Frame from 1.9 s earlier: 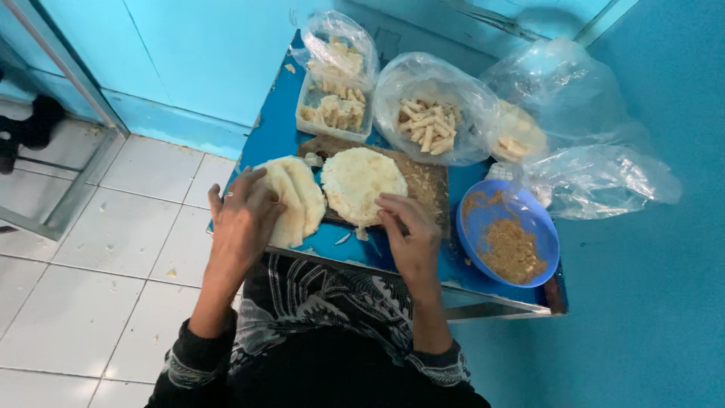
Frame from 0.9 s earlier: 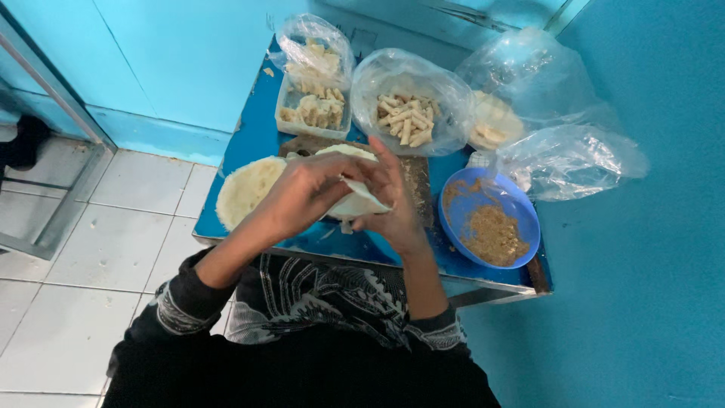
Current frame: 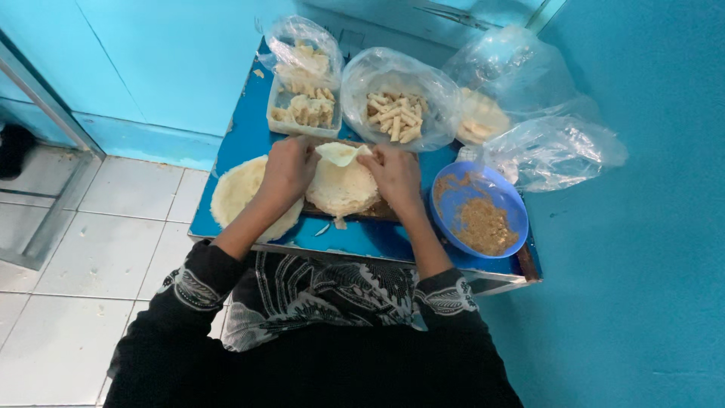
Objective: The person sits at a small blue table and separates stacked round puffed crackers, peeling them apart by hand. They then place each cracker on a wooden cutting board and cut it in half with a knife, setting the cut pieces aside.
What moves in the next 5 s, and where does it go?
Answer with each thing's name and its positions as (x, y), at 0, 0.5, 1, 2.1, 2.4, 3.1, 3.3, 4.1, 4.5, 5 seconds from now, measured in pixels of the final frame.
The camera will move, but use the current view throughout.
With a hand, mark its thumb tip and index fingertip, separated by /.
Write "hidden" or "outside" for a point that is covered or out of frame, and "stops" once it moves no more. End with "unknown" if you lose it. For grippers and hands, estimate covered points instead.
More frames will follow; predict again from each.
thin round cracker sheet: (342, 155) (340, 173) (334, 168) stops
stack of round yellowish crackers: (242, 193) (242, 193) (263, 193) (327, 191) (317, 192) (304, 215) (306, 215) (306, 220) (318, 226) (323, 242)
left hand: (320, 152)/(315, 146) (318, 164)/(315, 150) (256, 197)/(237, 174) (321, 224)/(307, 201) (315, 239)/(314, 221) (316, 247)/(317, 241) (317, 252)/(316, 247) (317, 253)/(316, 251) (329, 256)/(327, 247) (310, 256)/(316, 234)
right hand: (360, 158)/(374, 159) (361, 159)/(373, 156) (350, 207)/(352, 198) (338, 217)/(333, 208) (324, 250)/(325, 230) (332, 240)/(331, 232) (327, 261)/(337, 239) (318, 268)/(333, 243) (346, 256)/(348, 248) (353, 251)/(348, 252)

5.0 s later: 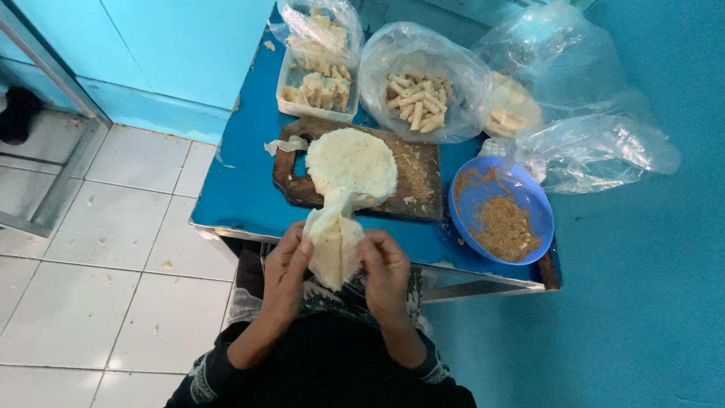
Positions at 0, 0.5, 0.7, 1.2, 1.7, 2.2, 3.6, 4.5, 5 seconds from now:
stack of round yellowish crackers: (333, 241) (349, 211) (349, 178) (355, 133) (301, 122) (266, 166) (352, 157) stops
thin round cracker sheet: hidden hidden hidden hidden (366, 190) (386, 144) (354, 169) stops
dark-handled knife: (547, 270) (547, 270) (547, 270) (547, 270) (547, 270) (547, 270) (555, 267) (567, 288) (560, 294)
clear plastic bag of small rolled snacks: (421, 87) (421, 87) (421, 87) (421, 87) (421, 87) (421, 87) (421, 87) (440, 31) (431, 28)
left hand: (318, 249)/(325, 226) (347, 226)/(334, 210) (323, 187)/(320, 185) (339, 185)/(333, 168) (265, 165)/(256, 161) (247, 195)/(237, 174) (341, 210)/(349, 184) (423, 27)/(424, 30) outside
right hand: (363, 244)/(358, 245) (350, 220)/(362, 203) (384, 184)/(387, 179) (366, 180)/(365, 157) (399, 186)/(395, 173) (384, 179)/(377, 166) (544, 264)/(563, 243) (588, 329)/(584, 303) (583, 339)/(574, 312)

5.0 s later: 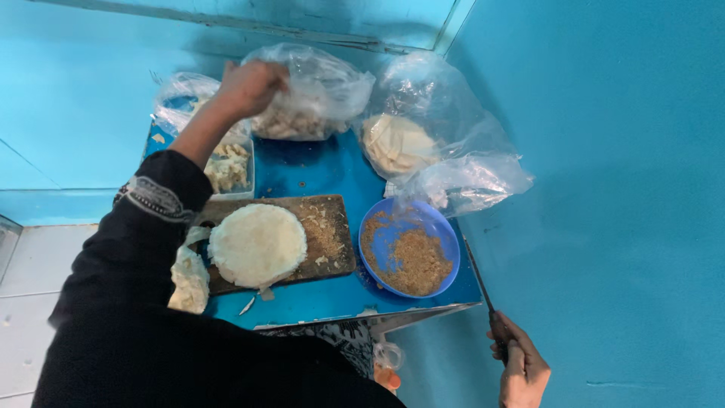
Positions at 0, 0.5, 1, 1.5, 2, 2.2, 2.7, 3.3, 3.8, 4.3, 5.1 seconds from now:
dark-handled knife: (488, 304) (488, 313) (463, 312) (418, 293) (297, 260) (280, 257) (278, 260) (295, 254) (286, 264) (276, 263) (276, 267)
clear plastic bag of small rolled snacks: (306, 96) (296, 89) (307, 107) (305, 103) (298, 117) stops
left hand: (276, 64)/(294, 67) (304, 45)/(309, 40) (278, 120)/(306, 80) (277, 100)/(312, 69) (232, 283)/(246, 257) (246, 296)/(260, 266) (246, 305)/(265, 274) (247, 311)/(264, 277) (246, 310)/(264, 279) (241, 310)/(256, 278) (244, 251)/(272, 225)
right hand: (515, 343)/(502, 319) (514, 351)/(499, 326) (488, 340)/(474, 320) (436, 318)/(426, 298) (318, 298)/(313, 262) (299, 294)/(293, 260) (300, 299)/(300, 269) (313, 299)/(316, 269) (301, 308)/(299, 277) (293, 312)/(290, 280) (291, 308)/(291, 273)

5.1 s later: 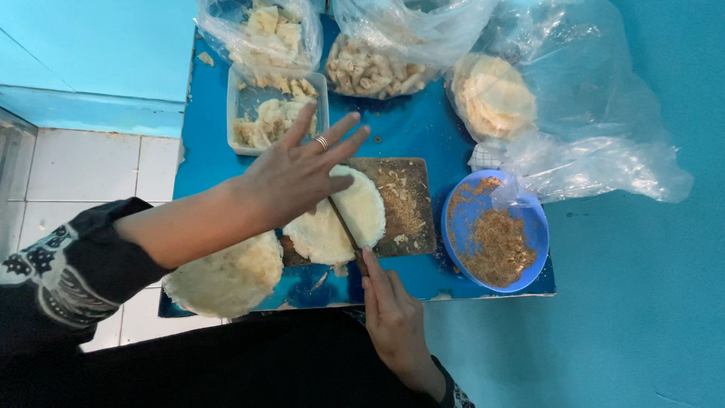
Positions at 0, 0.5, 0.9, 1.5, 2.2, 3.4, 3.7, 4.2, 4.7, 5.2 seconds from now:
dark-handled knife: (350, 236) (344, 235) (342, 229) (357, 237) (348, 245) (354, 252) (347, 245) (359, 256) (371, 262) (395, 275)
left hand: (311, 211)/(343, 183) (296, 219)/(313, 192) (305, 210)/(315, 194) (316, 190)/(313, 194) (298, 209)/(313, 195) (304, 205)/(316, 199) (306, 198)/(312, 200) (305, 192)/(315, 189) (296, 203)/(312, 196) (315, 251)/(326, 230)
right hand: (364, 282)/(368, 246) (356, 282)/(357, 244) (352, 268)/(352, 231) (375, 280)/(375, 242) (371, 303)/(368, 268) (375, 304)/(373, 271) (370, 299)/(367, 267) (381, 313)/(379, 280) (405, 314)/(403, 285) (438, 327)/(435, 297)

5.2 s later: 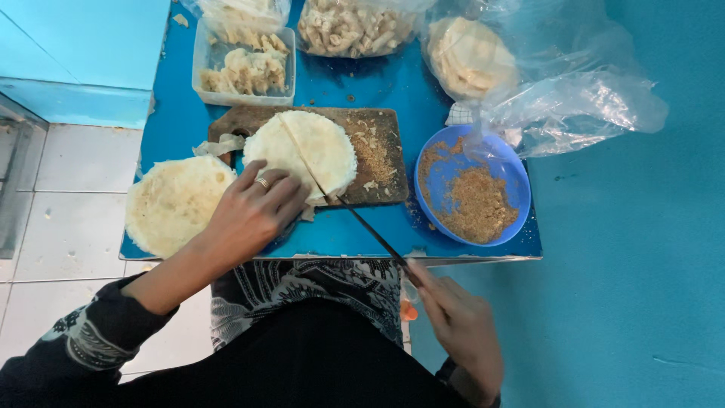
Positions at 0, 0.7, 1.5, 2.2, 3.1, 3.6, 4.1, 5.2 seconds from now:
dark-handled knife: (375, 235) (339, 190) (315, 175) (316, 178) (464, 270) (528, 260) (525, 258) (329, 188)
left hand: (292, 210)/(302, 187) (299, 221)/(297, 194) (284, 181)/(309, 110) (280, 177)/(304, 147) (277, 163)/(295, 125) (280, 209)/(291, 178) (278, 195)/(295, 171) (286, 183)/(281, 155)
right hand: (421, 288)/(416, 255) (370, 246)/(367, 213) (340, 227)/(337, 197) (337, 232)/(329, 191) (463, 282)/(477, 255) (520, 267)/(538, 258) (521, 271)/(539, 259) (356, 241)/(355, 210)

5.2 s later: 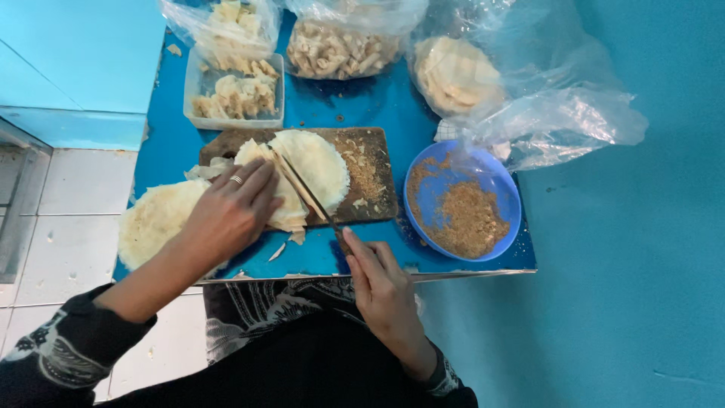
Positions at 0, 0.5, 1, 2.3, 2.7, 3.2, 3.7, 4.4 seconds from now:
dark-handled knife: (318, 207) (303, 195) (305, 199) (556, 298) (525, 238) (524, 251) stops
half-round stack of cut crackers: (316, 168) (316, 168) (316, 168) (316, 168) (316, 168) (316, 168) (310, 166) (311, 120)
left hand: (279, 203)/(273, 176) (281, 206)/(276, 178) (273, 188)/(283, 162) (263, 236)/(254, 210) (255, 252)/(254, 215) (292, 238)/(281, 193) (289, 214)/(295, 186) (311, 226)/(292, 189)
right hand: (348, 259)/(346, 228) (328, 248)/(325, 213) (322, 257)/(322, 219) (553, 328)/(576, 320) (512, 246)/(523, 224) (537, 242)/(564, 220) (333, 216)/(327, 177) (338, 113)/(335, 98)

